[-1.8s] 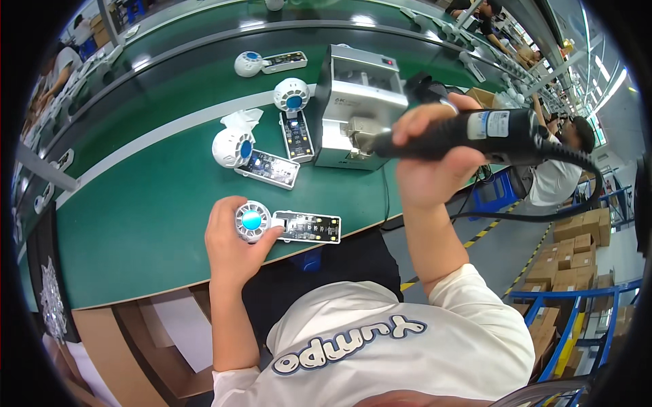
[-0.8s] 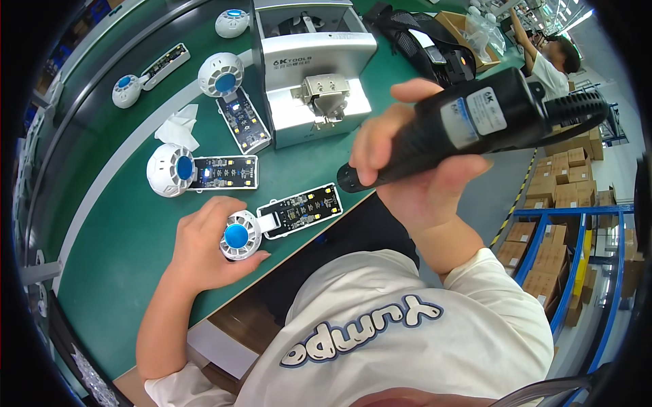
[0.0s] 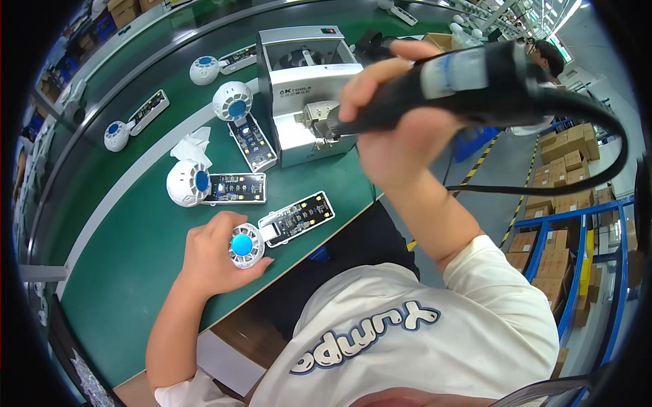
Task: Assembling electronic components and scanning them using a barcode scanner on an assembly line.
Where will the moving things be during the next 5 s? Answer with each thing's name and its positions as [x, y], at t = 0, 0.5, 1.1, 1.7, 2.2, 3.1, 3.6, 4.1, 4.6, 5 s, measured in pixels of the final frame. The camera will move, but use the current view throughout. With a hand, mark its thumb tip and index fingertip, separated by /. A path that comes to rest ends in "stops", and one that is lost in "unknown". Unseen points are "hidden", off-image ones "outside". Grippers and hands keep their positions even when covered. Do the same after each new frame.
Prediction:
black electric screwdriver: [443, 92] [424, 155] [407, 153] [404, 76] [332, 158] [411, 123] [410, 137] [345, 207] [323, 238] [410, 172]
white handheld fan with exposed circuit board: [280, 227] [274, 225] [273, 216] [273, 226] [262, 233] [270, 236] [266, 238] [256, 233] [253, 241] [260, 244]
right hand: [448, 131]/[385, 42] [485, 187]/[384, 103] [466, 185]/[366, 126] [434, 109]/[363, 48] [381, 202]/[283, 116] [432, 165]/[390, 58] [438, 180]/[405, 74] [440, 252]/[304, 140] [395, 308]/[283, 187] [482, 183]/[381, 117]

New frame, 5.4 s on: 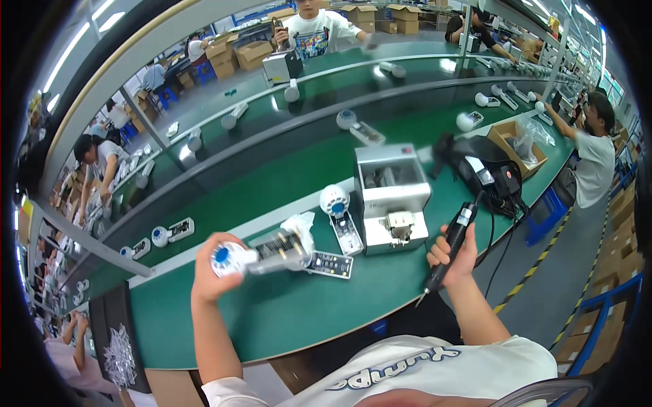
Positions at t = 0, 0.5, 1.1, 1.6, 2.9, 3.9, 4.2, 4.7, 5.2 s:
black electric screwdriver: [451, 244] [449, 247] [445, 247] [446, 242] [437, 244] [434, 250] [431, 244] [485, 229] [442, 214]
white handheld fan with exposed circuit board: [260, 254] [254, 190] [158, 257] stops
white handheld fan with exposed circuit board: [360, 127] [360, 127] [350, 137] [298, 287] [340, 312] [346, 304] [342, 316] [363, 294] [358, 297]
left hand: [247, 280]/[243, 248] [243, 213]/[234, 191] [319, 145]/[312, 132] [278, 263]/[254, 247] [324, 307]/[296, 292] [325, 308]/[298, 293] [324, 302]/[296, 287] [360, 309]/[333, 287] [353, 319]/[329, 299]
right hand: [473, 223]/[444, 227] [471, 230]/[444, 228] [469, 235]/[444, 227] [466, 221]/[441, 218] [458, 222]/[433, 220] [452, 227]/[435, 228] [454, 219]/[428, 217] [519, 211]/[483, 200] [447, 233]/[421, 183]

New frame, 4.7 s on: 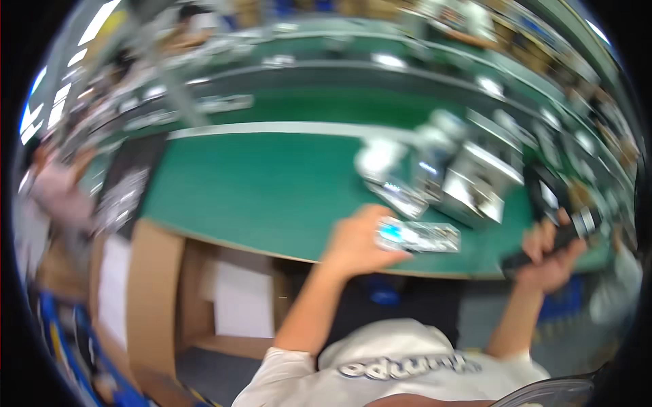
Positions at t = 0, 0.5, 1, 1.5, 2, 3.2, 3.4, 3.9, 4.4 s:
black electric screwdriver: [550, 242] [541, 191] [520, 195] [514, 190] [549, 181] [514, 207] [548, 187] [498, 187] [480, 182]
white handheld fan with exposed circuit board: [418, 236] [408, 238] [406, 236] [405, 238] [406, 236] [407, 234] [404, 236] [404, 235] [399, 237]
left hand: [401, 252]/[387, 216] [389, 259]/[379, 225] [387, 253]/[380, 221] stops
right hand: [582, 245]/[562, 213] [543, 206]/[531, 156] [531, 206]/[504, 166] [525, 200]/[495, 166] [557, 197]/[533, 150] [525, 227]/[496, 179] [555, 208]/[536, 156] [515, 200]/[474, 151] [484, 196]/[450, 154]

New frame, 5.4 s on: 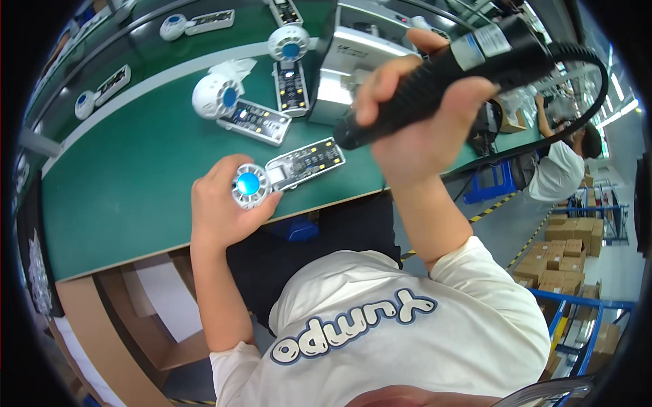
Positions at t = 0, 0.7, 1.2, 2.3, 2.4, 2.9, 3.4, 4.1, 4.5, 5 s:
black electric screwdriver: [443, 83] [359, 95] [462, 129] [446, 140] [445, 140] [452, 134] [442, 139] [440, 129] [463, 147] [491, 99]
white handheld fan with exposed circuit board: [287, 171] [281, 172] [218, 201] [104, 101] stops
white handheld fan with exposed circuit board: [285, 11] [285, 11] [285, 11] [249, 28] [270, 25] [266, 27] [137, 129] [204, 200] [284, 185] [311, 180]
white handheld fan with exposed circuit board: outside outside outside outside outside outside [157, 96] [153, 109] stops
left hand: [272, 193]/[250, 166] [274, 186]/[252, 159] [197, 204]/[182, 163] [254, 18]/[244, 8] [270, 16]/[258, 5] [290, 11]/[267, 0] [154, 92]/[134, 81] [204, 158]/[184, 140] [278, 168]/[258, 133] [283, 183]/[259, 155]
right hand: [481, 93]/[398, 34] [358, 133]/[302, 83] [491, 117]/[463, 105] [462, 137]/[439, 125] [462, 136]/[439, 124] [463, 133]/[442, 123] [463, 123]/[439, 116] [460, 116]/[441, 108] [494, 139]/[474, 115] [485, 127]/[449, 49]

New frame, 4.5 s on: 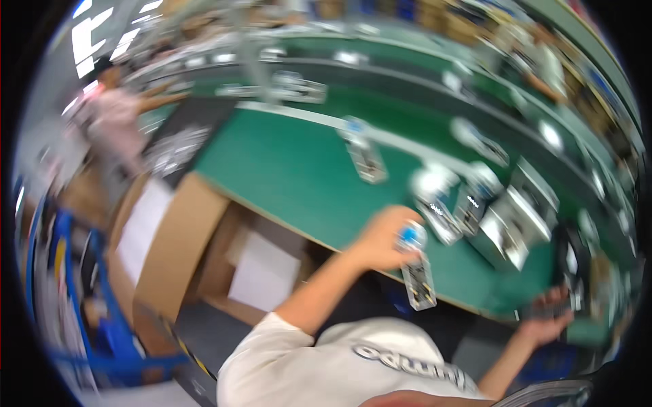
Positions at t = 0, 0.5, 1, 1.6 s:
black electric screwdriver: [545, 308] [570, 262] [537, 256] [525, 273]
white handheld fan with exposed circuit board: [416, 265] [433, 270] [433, 252] hidden
left hand: [416, 252]/[419, 219] [411, 264]/[410, 234] [414, 246]/[405, 220] unknown
right hand: [571, 309]/[566, 283] [556, 278]/[561, 218] [551, 274]/[529, 226] [533, 299]/[514, 244]

